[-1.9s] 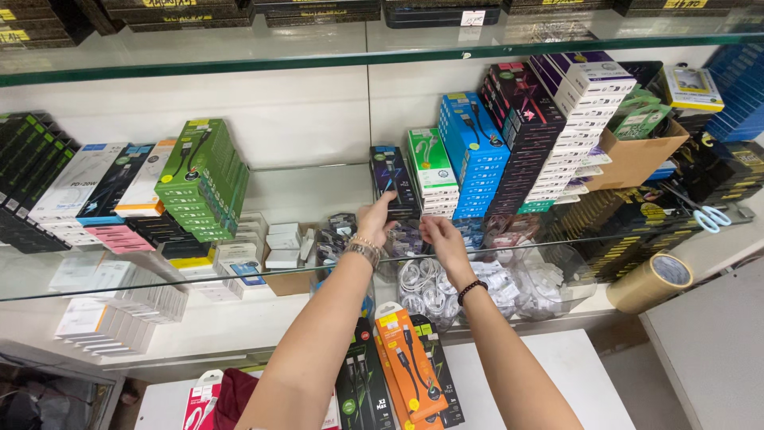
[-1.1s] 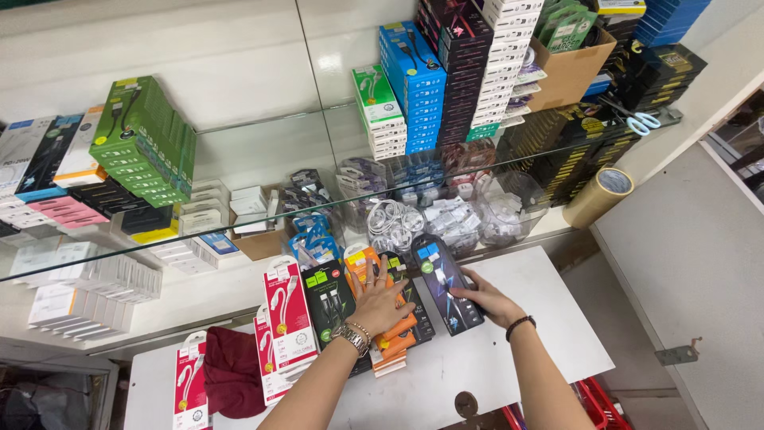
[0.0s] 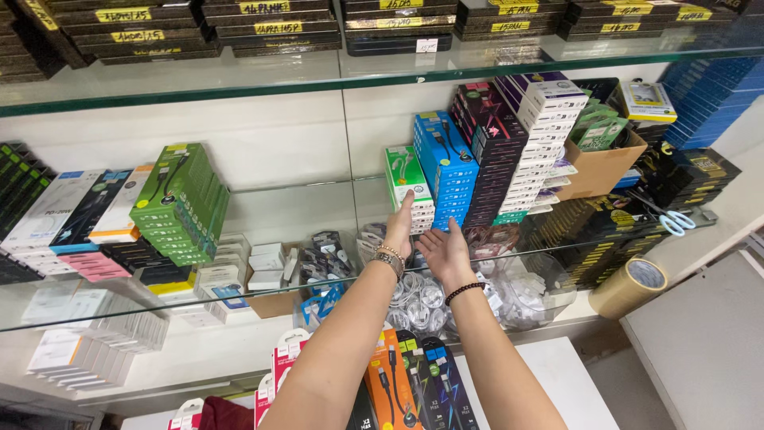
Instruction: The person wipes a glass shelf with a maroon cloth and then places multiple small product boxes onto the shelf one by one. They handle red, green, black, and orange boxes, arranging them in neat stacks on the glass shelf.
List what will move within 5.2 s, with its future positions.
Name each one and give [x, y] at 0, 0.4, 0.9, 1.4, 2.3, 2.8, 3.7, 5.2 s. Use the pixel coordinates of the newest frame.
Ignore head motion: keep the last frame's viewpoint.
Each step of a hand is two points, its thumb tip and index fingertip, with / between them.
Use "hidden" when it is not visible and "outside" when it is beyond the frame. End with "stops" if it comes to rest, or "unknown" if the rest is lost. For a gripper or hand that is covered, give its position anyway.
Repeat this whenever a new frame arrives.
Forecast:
stack of green and white cable boxes: [408, 185] [404, 188] [432, 242] [508, 365] [476, 360] stops
maroon cloth: [227, 416] [227, 416] [227, 416] [227, 416] [227, 416] outside [280, 260] [405, 230]
left hand: [413, 184]/[421, 196] [406, 188]/[401, 204] [429, 286]/[401, 256] [448, 327]/[427, 302] [232, 337]/[227, 330] [221, 408]/[215, 405] [202, 258]/[213, 259] [333, 247]/[322, 224]
right hand: [453, 210]/[428, 225] [454, 211]/[434, 228] [443, 254]/[426, 252] [515, 366]/[505, 354] [281, 334]/[276, 319] [234, 364]/[232, 353] [256, 250]/[273, 207] [384, 222]/[395, 201]

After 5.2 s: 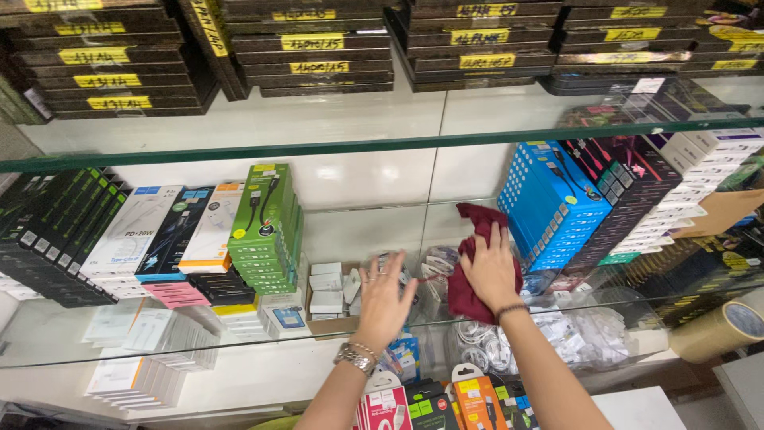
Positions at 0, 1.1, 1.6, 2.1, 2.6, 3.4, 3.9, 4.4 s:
maroon cloth: [482, 263] [386, 304] [300, 366] outside [341, 400] [418, 354] [450, 319] [450, 319]
red and white cable boxes: outside outside outside outside [304, 420] [308, 339] [340, 291] [327, 242]
left hand: [414, 282]/[400, 254] [303, 335]/[309, 325] outside [261, 417]/[251, 399] [320, 415]/[305, 394] [288, 310]/[287, 299] [333, 275]/[313, 254] [326, 310]/[320, 279]
right hand: [461, 253]/[476, 232] [367, 300]/[368, 267] [308, 333]/[310, 310] [276, 416]/[277, 377] [340, 329]/[344, 299] [399, 307]/[407, 274] [356, 310]/[362, 276] [332, 288]/[335, 254]

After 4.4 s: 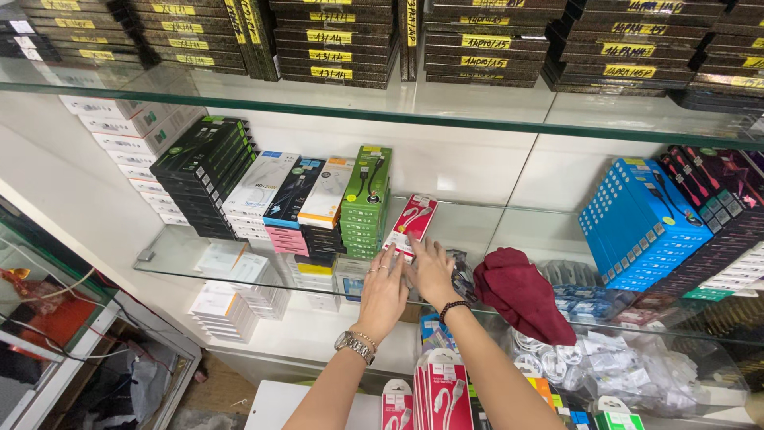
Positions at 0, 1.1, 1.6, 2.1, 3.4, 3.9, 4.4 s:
maroon cloth: [523, 294] [523, 294] [531, 352] [452, 378] [460, 388] [497, 314] [501, 287]
red and white cable boxes: [446, 393] [446, 393] [440, 409] [449, 427] [374, 355] [393, 348] [404, 281]
left hand: [401, 284]/[400, 255] [398, 297]/[397, 286] [427, 371]/[407, 358] [400, 351]/[431, 340] [334, 314]/[361, 315] [366, 308]/[387, 307] [387, 253]/[372, 241]
right hand: [405, 268]/[412, 238] [457, 270]/[476, 231] [513, 330]/[527, 301] [432, 376]/[446, 330] [437, 381]/[450, 342] [483, 306]/[498, 279] [428, 310]/[425, 273]

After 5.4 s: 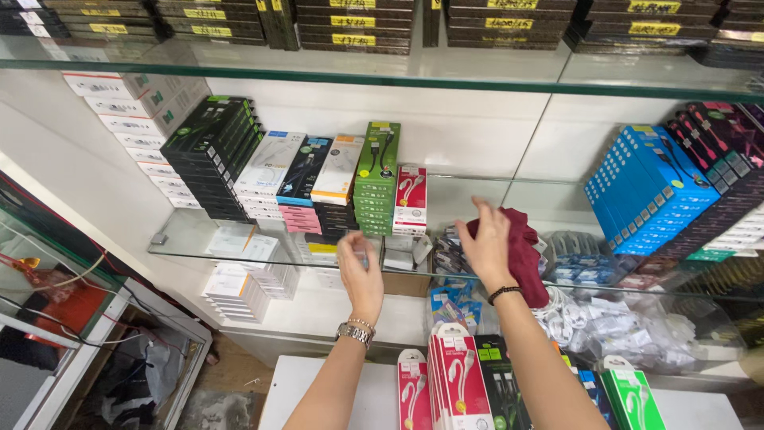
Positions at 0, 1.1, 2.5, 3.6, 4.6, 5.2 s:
maroon cloth: [518, 253] [465, 307] [456, 351] [501, 244] [499, 237] [517, 285]
red and white cable boxes: [460, 380] [465, 387] [393, 291] [424, 253] [411, 192] [411, 192]
left hand: [369, 244]/[361, 236] [436, 316]/[463, 313] [365, 274]/[390, 264] [406, 216]/[396, 203] [417, 263]/[414, 231] [460, 360]/[424, 346]
right hand: [454, 223]/[475, 193] [466, 313]/[474, 281] [465, 368]/[465, 335] [445, 275]/[434, 246] [458, 226]/[479, 193] [533, 271]/[532, 256]

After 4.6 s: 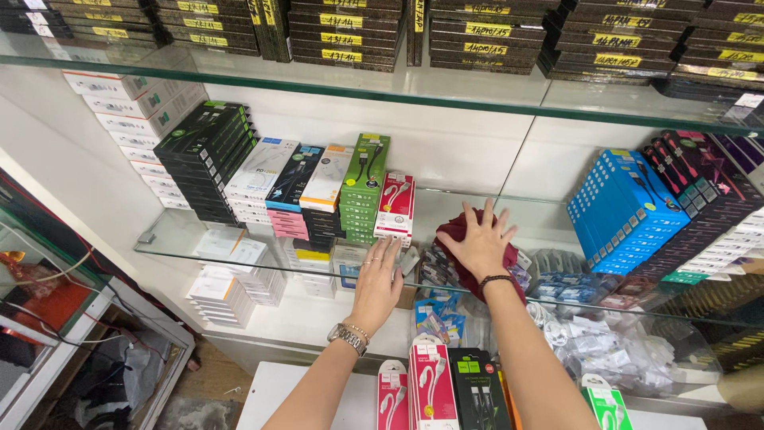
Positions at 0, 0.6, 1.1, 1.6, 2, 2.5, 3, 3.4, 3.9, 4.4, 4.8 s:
maroon cloth: [480, 251] [495, 299] [440, 360] [439, 328] [435, 368] [447, 360] [482, 248] [482, 248] [482, 248] [476, 247] [489, 306]
red and white cable boxes: [432, 385] [430, 389] [420, 389] [422, 345] [395, 323] [344, 298] [399, 271] [399, 199] stops
left hand: [398, 272]/[397, 240] [438, 371]/[403, 357] [397, 320]/[433, 314] [426, 344]/[418, 316] [386, 296]/[379, 277] [310, 279]/[312, 266] [388, 237]/[382, 224] [380, 243]/[374, 232] [404, 251]/[382, 233] [383, 280]/[387, 281] [435, 373]/[407, 369]
right hand: [441, 239]/[462, 207] [510, 284]/[511, 270] [422, 371]/[434, 329] [446, 308]/[452, 286] [422, 352]/[420, 321] [430, 338]/[431, 309] [419, 288]/[418, 257] [410, 202]/[427, 190] [405, 210]/[407, 202] [448, 270]/[464, 235] [489, 295]/[496, 264]

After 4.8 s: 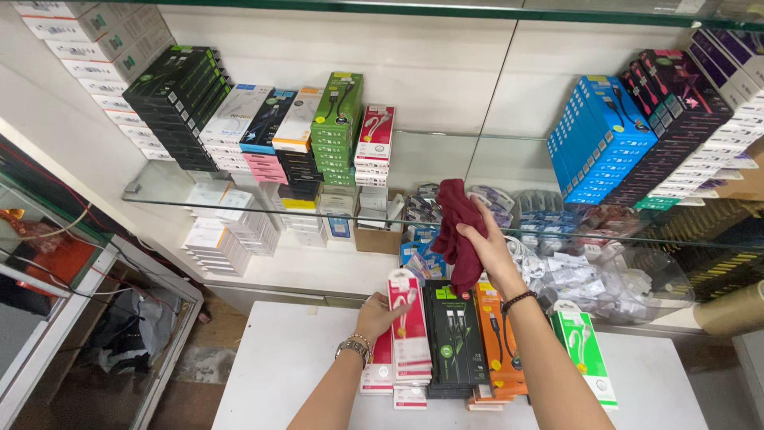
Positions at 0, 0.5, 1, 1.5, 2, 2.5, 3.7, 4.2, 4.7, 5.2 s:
maroon cloth: [458, 234] [434, 293] [437, 271] [426, 269] [395, 336] [412, 259] [482, 193] stops
red and white cable boxes: [407, 318] [395, 320] [411, 300] [399, 269] [332, 243] [396, 292] [386, 194] [379, 127] stops
left hand: [415, 305]/[391, 304] [391, 296]/[386, 291] [412, 277]/[414, 268] [401, 294]/[399, 269] [319, 225]/[308, 209] [397, 257]/[395, 244] [377, 170]/[361, 153] [375, 181]/[368, 154] [381, 184]/[370, 154] [409, 265]/[386, 266]
right hand: [461, 226]/[470, 198] [437, 280]/[441, 262] [433, 247]/[446, 228] [423, 243]/[421, 228] [397, 305]/[395, 283] [411, 217]/[412, 215] [404, 214]/[405, 194] [386, 143]/[407, 127] [389, 145]/[402, 137] [449, 208]/[464, 179]

